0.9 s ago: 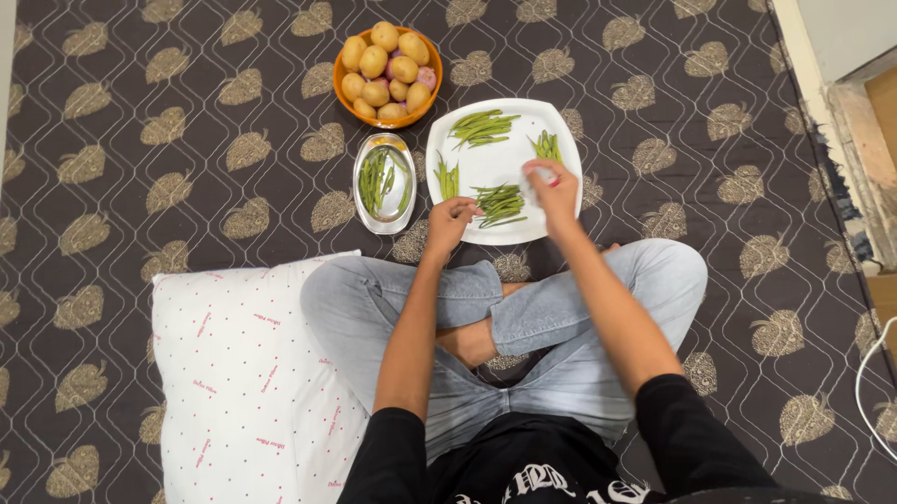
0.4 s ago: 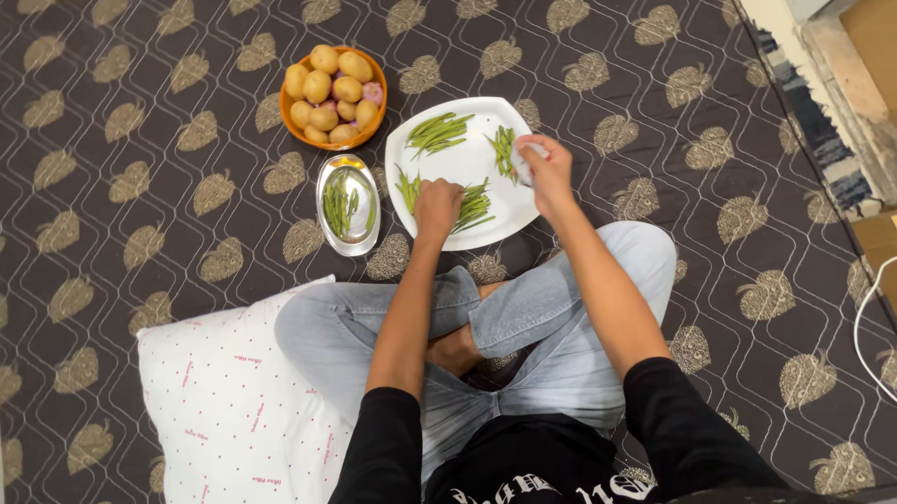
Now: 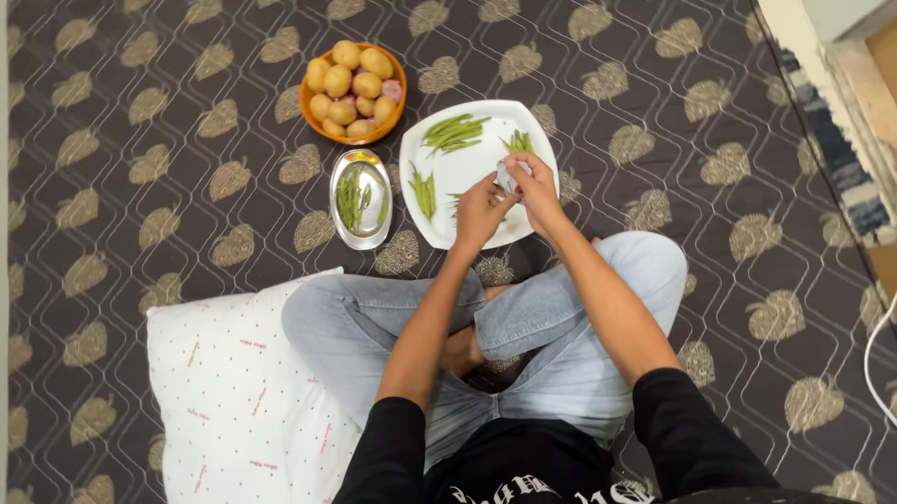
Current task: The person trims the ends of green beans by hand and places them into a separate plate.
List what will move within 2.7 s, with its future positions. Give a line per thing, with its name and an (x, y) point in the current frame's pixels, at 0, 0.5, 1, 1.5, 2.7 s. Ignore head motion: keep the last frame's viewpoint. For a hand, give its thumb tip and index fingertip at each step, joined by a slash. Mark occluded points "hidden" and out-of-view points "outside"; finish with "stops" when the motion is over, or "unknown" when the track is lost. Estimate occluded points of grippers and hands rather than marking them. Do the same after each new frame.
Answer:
crumpled white and red wrapper: (509, 175) (506, 187) (508, 191) (503, 193) (501, 194)
left hand: (518, 199)/(504, 176) (424, 197)/(420, 185) (370, 216)/(363, 205) (368, 209)/(362, 202) (368, 203)/(367, 202)
right hand: (508, 164)/(505, 163) (498, 197)/(495, 180) (506, 186)/(504, 181) (499, 188)/(499, 180) (496, 192)/(494, 184)

